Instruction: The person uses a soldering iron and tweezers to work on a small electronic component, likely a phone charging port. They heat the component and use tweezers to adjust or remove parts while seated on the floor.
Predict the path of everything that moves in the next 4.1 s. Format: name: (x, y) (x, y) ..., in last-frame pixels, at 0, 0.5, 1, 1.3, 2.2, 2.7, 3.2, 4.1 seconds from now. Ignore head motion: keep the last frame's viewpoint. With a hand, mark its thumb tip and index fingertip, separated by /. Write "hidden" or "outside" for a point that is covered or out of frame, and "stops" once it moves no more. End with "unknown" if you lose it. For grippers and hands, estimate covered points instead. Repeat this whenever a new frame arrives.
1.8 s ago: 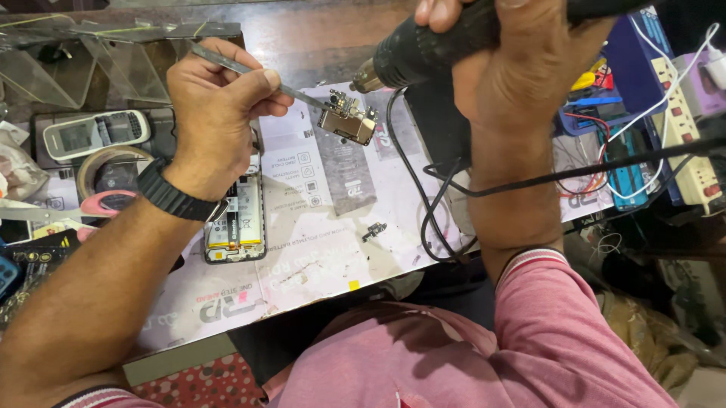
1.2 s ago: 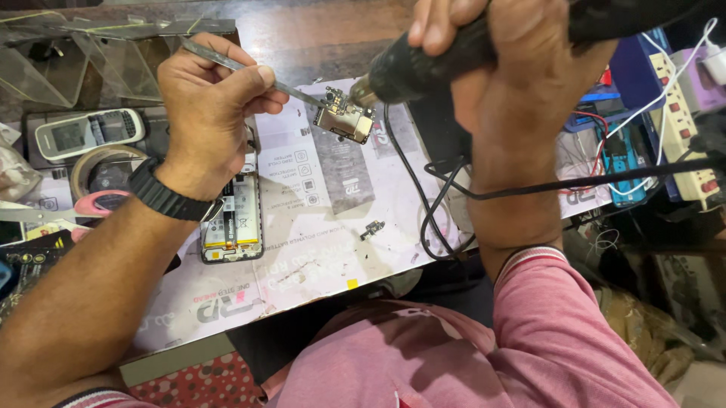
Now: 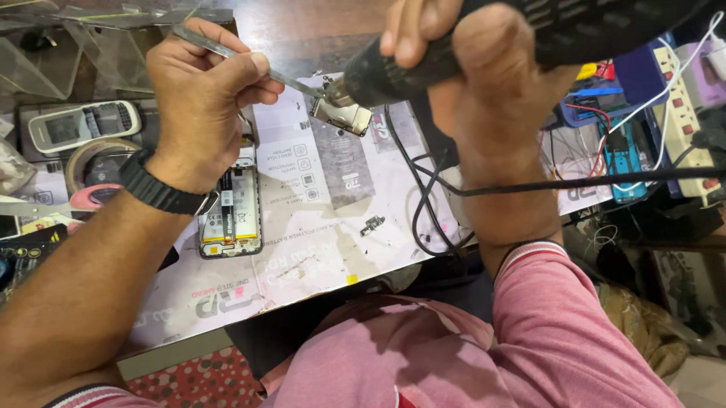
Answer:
black hot air gun: (459, 48) (476, 55) (488, 48) (473, 40) (491, 20) (500, 26) (506, 51) (504, 31)
metal tweezers: (246, 62) (246, 62) (239, 56) (238, 55) (244, 63) (249, 62) (236, 55) (230, 54)
left hand: (258, 56)/(246, 52) (258, 54)/(247, 52) (252, 49)/(241, 48) (249, 49)/(239, 46) (256, 54)/(244, 52) (260, 57)/(249, 53) (246, 47)/(235, 46) (245, 44)/(234, 46)
right hand: (486, 35)/(439, 41) (566, 48)/(441, 52) (494, 77)/(466, 53) (491, 47)/(468, 32) outside outside (546, 64)/(498, 51) outside

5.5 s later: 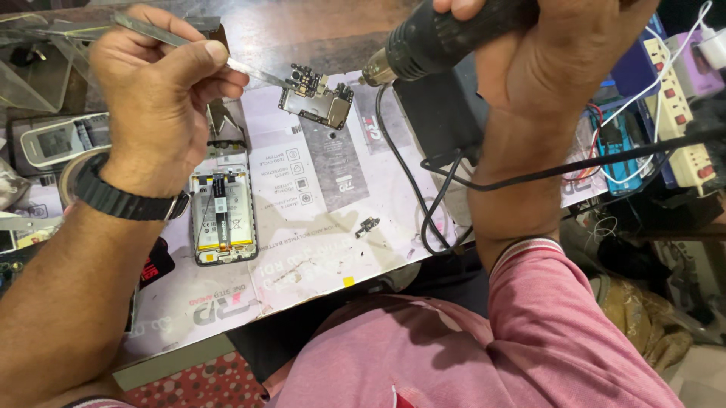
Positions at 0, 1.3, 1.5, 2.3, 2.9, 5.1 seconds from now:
black hot air gun: hidden (478, 40) (474, 56) (465, 59) (513, 31) hidden
metal tweezers: (205, 52) (210, 55) (215, 58) (228, 69) (232, 78) (343, 171)
phone motherboard with metal shields: (316, 100) (319, 107) (316, 107) (329, 122) (329, 119) (356, 107)
left hand: (212, 42)/(201, 44) (221, 47)/(209, 49) (226, 50)/(213, 49) (239, 59)/(227, 57) (256, 76)/(241, 77) (349, 211)/(341, 206)

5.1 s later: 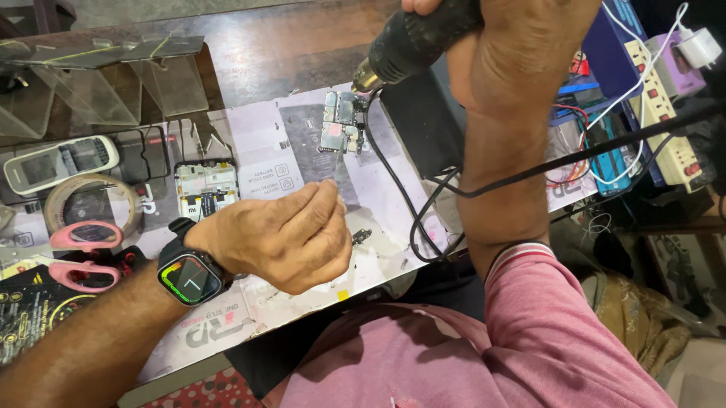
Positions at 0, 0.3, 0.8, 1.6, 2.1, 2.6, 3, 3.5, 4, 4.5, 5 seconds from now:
black hot air gun: hidden (434, 24) (442, 58) (445, 78) (472, 76) (465, 39) (567, 74) (569, 145) (572, 187) (568, 140) (583, 135)
metal tweezers: (334, 187) (338, 190) (340, 185) (332, 181) (328, 178) (325, 178) (185, 105) (183, 140) (187, 162) (185, 109) (179, 99)
phone motherboard with metal shields: (344, 122) (345, 126) (343, 126) (333, 118) (336, 118) (329, 118) (273, 118) (279, 132) (282, 157) (274, 102) (263, 89)
left hand: (342, 227)/(333, 223) (342, 227)/(336, 224) (337, 227)/(336, 221) (334, 222)/(330, 216) (338, 218)/(329, 215) (331, 214)/(322, 211) (173, 95)/(171, 97) (181, 129)/(174, 142) (189, 153)/(177, 162) (188, 99)/(182, 111) (182, 91)/(176, 97)

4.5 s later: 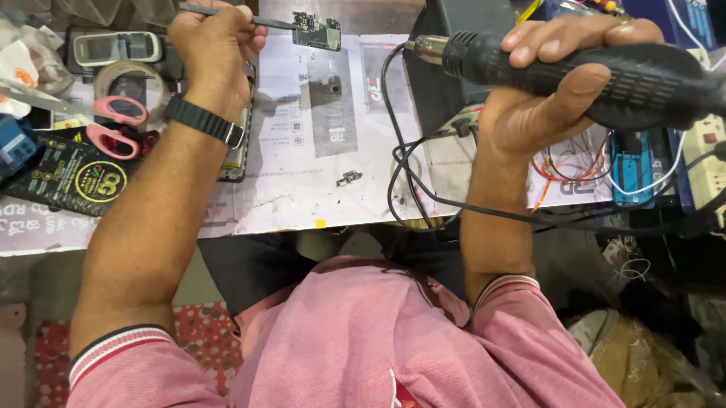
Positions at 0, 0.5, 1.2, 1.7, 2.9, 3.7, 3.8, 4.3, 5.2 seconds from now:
black hot air gun: (561, 74) (576, 68) (552, 77) (510, 56) (473, 82) (425, 68) (400, 62) (443, 49) (383, 161)
metal tweezers: (238, 17) (237, 12) outside (282, 68) (275, 115) (277, 114) (276, 115) (277, 119) (281, 121)
left hand: (243, 9)/(236, 17) (241, 5)/(235, 8) outside (242, 56)/(241, 61) (289, 113)/(283, 116) (283, 112)/(277, 116) (287, 111)/(281, 115) (286, 115)/(277, 119) (288, 116)/(284, 119)
right hand: (592, 87)/(618, 34) (619, 91)/(637, 33) (588, 94)/(608, 39) (608, 62)/(536, 39) (535, 96)/(485, 64) (450, 42)/(417, 63) (395, 65)/(383, 69) (386, 101)/(397, 80) (368, 177)/(364, 170)

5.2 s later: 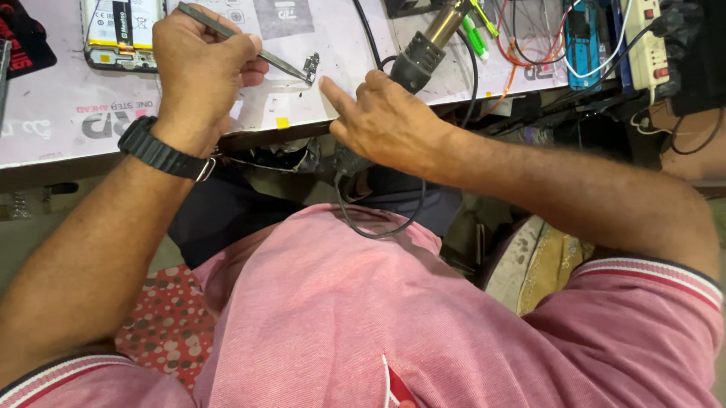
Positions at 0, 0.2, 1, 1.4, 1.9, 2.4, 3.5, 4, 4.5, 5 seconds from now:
black hot air gun: (386, 108) (383, 116) (498, 72) outside outside outside outside outside outside outside
metal tweezers: (245, 44) (244, 42) outside outside outside outside outside outside outside outside
small black charging port board: (311, 68) (309, 68) (331, 40) (353, 4) outside outside outside outside outside outside
left hand: (256, 36)/(250, 41) (256, 34)/(250, 37) outside outside outside outside outside outside outside outside
right hand: (367, 127)/(361, 118) (361, 131)/(359, 123) (448, 110)/(443, 80) outside outside (709, 16)/outside outside outside outside outside

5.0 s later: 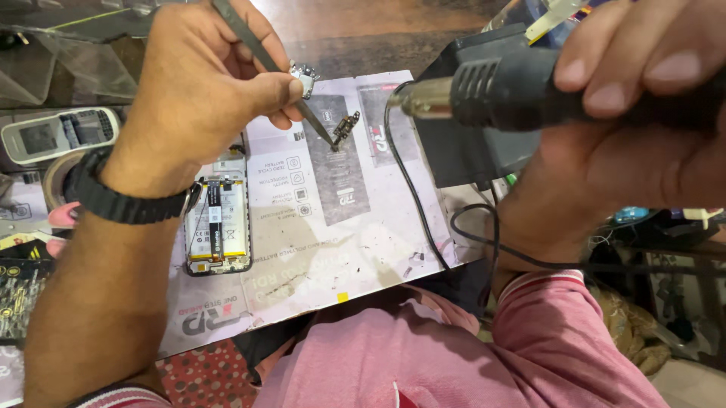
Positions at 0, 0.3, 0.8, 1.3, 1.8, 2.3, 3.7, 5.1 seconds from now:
black hot air gun: (618, 88) (639, 94) outside (641, 83) (629, 63) (621, 91) (612, 72) (599, 94)
metal tweezers: (273, 70) (332, 121) (394, 154) (308, 79) (310, 80) (303, 74) (294, 70) (306, 80)
small black charging port board: (345, 129) (357, 114) (415, 118) (386, 104) (387, 110) (381, 103) (372, 100) (380, 115)
left hand: (303, 80)/(292, 78) (332, 122)/(316, 121) (388, 187)/(387, 191) (324, 75)/(309, 71) (324, 77)/(310, 71) (316, 68)/(303, 62) (308, 64)/(295, 57) (317, 75)/(307, 66)
right hand: outside/(678, 78) outside/(690, 119) outside outside outside/(712, 41) outside/(690, 100) outside/(676, 61) outside/(664, 120)

